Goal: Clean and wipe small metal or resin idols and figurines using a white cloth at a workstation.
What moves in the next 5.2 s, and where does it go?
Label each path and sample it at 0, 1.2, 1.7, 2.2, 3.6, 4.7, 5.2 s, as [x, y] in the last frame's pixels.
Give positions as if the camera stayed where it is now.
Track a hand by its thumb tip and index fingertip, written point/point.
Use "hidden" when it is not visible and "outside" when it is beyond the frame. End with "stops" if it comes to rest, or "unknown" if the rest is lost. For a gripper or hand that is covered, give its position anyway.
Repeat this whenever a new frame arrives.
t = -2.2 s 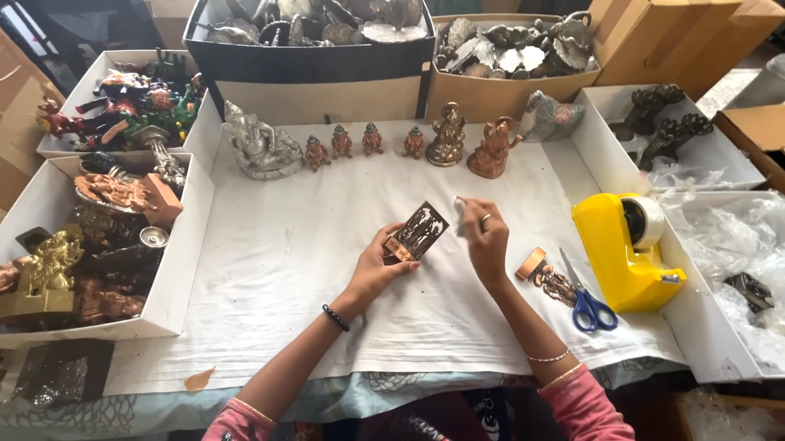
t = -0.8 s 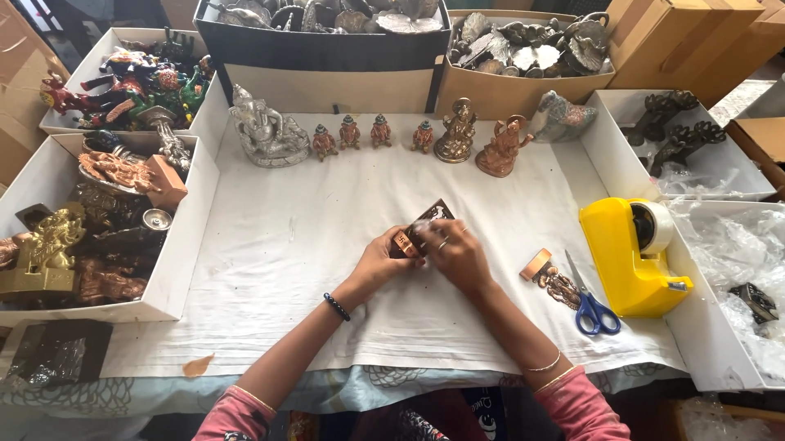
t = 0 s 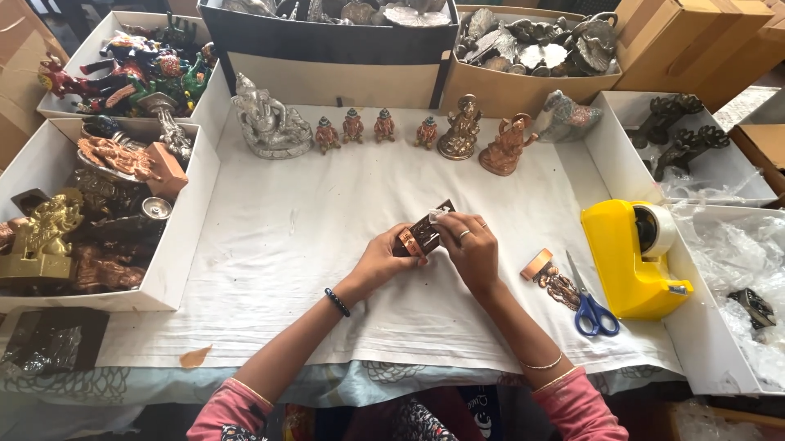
dark rectangular idol plaque with copper base: [424, 232] [429, 228] [427, 224] [427, 197] [541, 177] stops
small copper deity figurine on a base: [552, 279] [552, 279] [552, 279] [552, 279] [552, 279] [547, 282] [426, 219]
small white wiping cloth: [437, 218] [427, 225] [426, 227] [455, 226] hidden [429, 236] [449, 234]
left hand: [424, 263]/[423, 233] [422, 261]/[422, 232] [423, 259]/[422, 230] [412, 208]/[414, 203] [524, 175]/[546, 150] [531, 262]/[515, 251] [396, 226]/[393, 210]
right hand: [439, 228]/[440, 216] [439, 238]/[427, 228] [432, 239]/[425, 231] [457, 231]/[452, 226] [436, 234]/[443, 229] [436, 236]/[428, 226] [450, 233]/[450, 226]

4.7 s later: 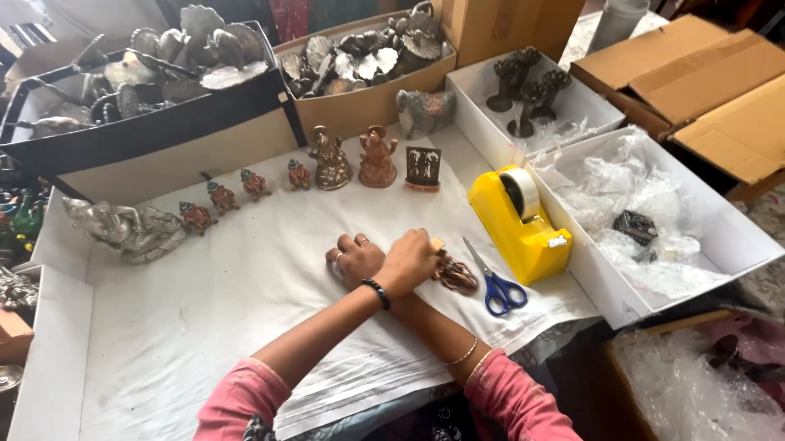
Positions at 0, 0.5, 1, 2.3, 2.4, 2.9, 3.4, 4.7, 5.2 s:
small copper deity figurine on a base: [451, 271] [300, 262] [274, 287] [290, 304] [294, 303] [288, 308] [275, 303] [288, 298] [285, 298]
small white wiping cloth: [336, 266] [346, 259] [273, 293] [308, 284] [310, 276] [305, 285] [298, 288] [296, 290] [304, 267]
left hand: [440, 253]/[424, 248] [286, 274]/[283, 258] [276, 308]/[274, 281] [299, 307]/[300, 279] [299, 305]/[300, 279] [298, 305]/[300, 281] [294, 307]/[273, 271] [287, 305]/[293, 283] [286, 307]/[291, 283]
right hand: [343, 263]/[332, 256] [346, 259]/[345, 251] [294, 307]/[271, 302] [321, 291]/[304, 286] [321, 283]/[306, 275] [313, 303]/[308, 288] [308, 314]/[299, 296] [306, 301]/[289, 290] [318, 283]/[305, 276]

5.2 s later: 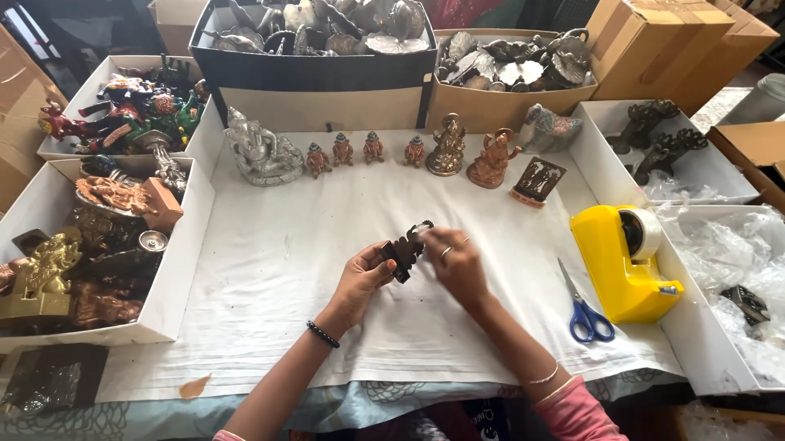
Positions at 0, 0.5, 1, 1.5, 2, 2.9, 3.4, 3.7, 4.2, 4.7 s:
small copper deity figurine on a base: [407, 251] [407, 250] [406, 250] [403, 247] [402, 246] [404, 246] [417, 244] [415, 237] [426, 252] [429, 259]
small white wiping cloth: [421, 232] [422, 231] [425, 231] [397, 254] [406, 269] [408, 251] [451, 238] [446, 231] [449, 234] [449, 237]
left hand: [393, 262]/[395, 245] [391, 261]/[394, 244] [391, 261]/[395, 244] [392, 265]/[397, 242] [389, 262]/[394, 241] [387, 259]/[396, 237] [388, 274]/[416, 266] [399, 280]/[421, 264] [414, 280]/[414, 255] [422, 284]/[424, 266]
right hand: [428, 249]/[420, 240] [428, 247]/[420, 235] [426, 242]/[422, 231] [393, 277]/[391, 243] [396, 289]/[399, 261] [407, 264]/[398, 243] [461, 219]/[447, 216] [467, 216]/[442, 211] [441, 234]/[429, 241] [441, 232]/[431, 244]

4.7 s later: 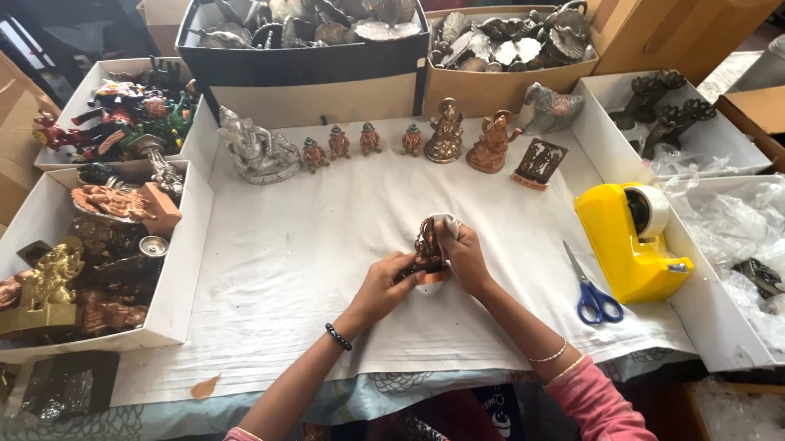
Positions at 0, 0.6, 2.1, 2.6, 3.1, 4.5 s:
small copper deity figurine on a base: [428, 250] [417, 260] [408, 258] [407, 258] [417, 269] [421, 266]
small white wiping cloth: [448, 227] [418, 246] [393, 234] [393, 235] [418, 246] [437, 231]
left hand: [421, 275]/[423, 257] [424, 277]/[412, 242] [415, 261]/[415, 264] [413, 261]/[413, 261] [421, 277]/[427, 267] [426, 276]/[427, 267]
right hand: [440, 222]/[430, 234] [440, 255]/[427, 220] [492, 420]/[498, 386] unknown

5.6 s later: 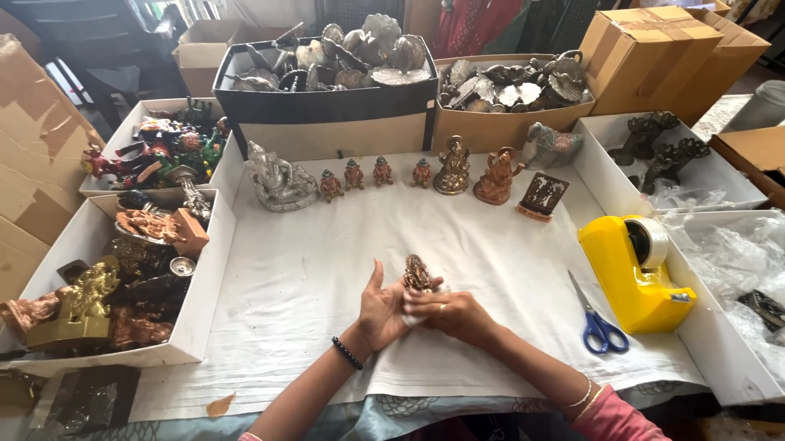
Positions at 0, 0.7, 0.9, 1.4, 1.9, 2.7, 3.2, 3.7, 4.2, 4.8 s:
small copper deity figurine on a base: [417, 281] [411, 279] [420, 284] [420, 293] [418, 292] [414, 298] [420, 303] [411, 306] stops
small white wiping cloth: [413, 310] [405, 304] [410, 306] [416, 307] [419, 303] [423, 281] [423, 284] [424, 286] [423, 292] [432, 284]
left hand: [372, 258]/[431, 269] [368, 258]/[419, 260] [382, 261]/[425, 261] [390, 266]/[430, 262] [389, 268]/[430, 265] [411, 284]/[433, 271] [419, 288]/[432, 279] [409, 286]/[429, 268] [409, 283]/[425, 258] [419, 287]/[435, 262]
right hand: [423, 320]/[411, 303] [417, 325]/[398, 316] [422, 319]/[407, 310] [432, 324]/[418, 315] [432, 312]/[423, 307] [431, 295]/[424, 283] [423, 328]/[419, 320] [425, 299]/[423, 291] [426, 308]/[418, 299] [432, 296]/[431, 295]

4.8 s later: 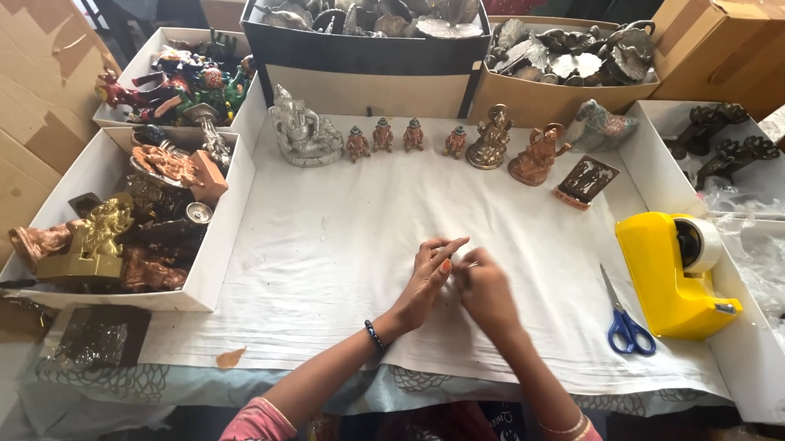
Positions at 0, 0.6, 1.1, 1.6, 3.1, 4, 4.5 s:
small copper deity figurine on a base: [437, 277] [435, 271] [411, 258] [406, 246] [403, 251] [442, 278] [440, 280]
small white wiping cloth: [456, 261] [417, 324] [452, 242] [417, 266] [430, 256] [452, 257] [436, 284]
left hand: [446, 264]/[464, 239] [431, 249]/[453, 236] [374, 229]/[414, 227] [367, 225]/[410, 217] [368, 229]/[410, 224] [424, 243]/[458, 253] [412, 240]/[452, 249]
right hand: [455, 274]/[454, 272] [422, 339]/[415, 332] [458, 250]/[443, 244] [425, 278]/[417, 274] [443, 254]/[434, 245] [457, 260]/[455, 251] [441, 285]/[439, 281]

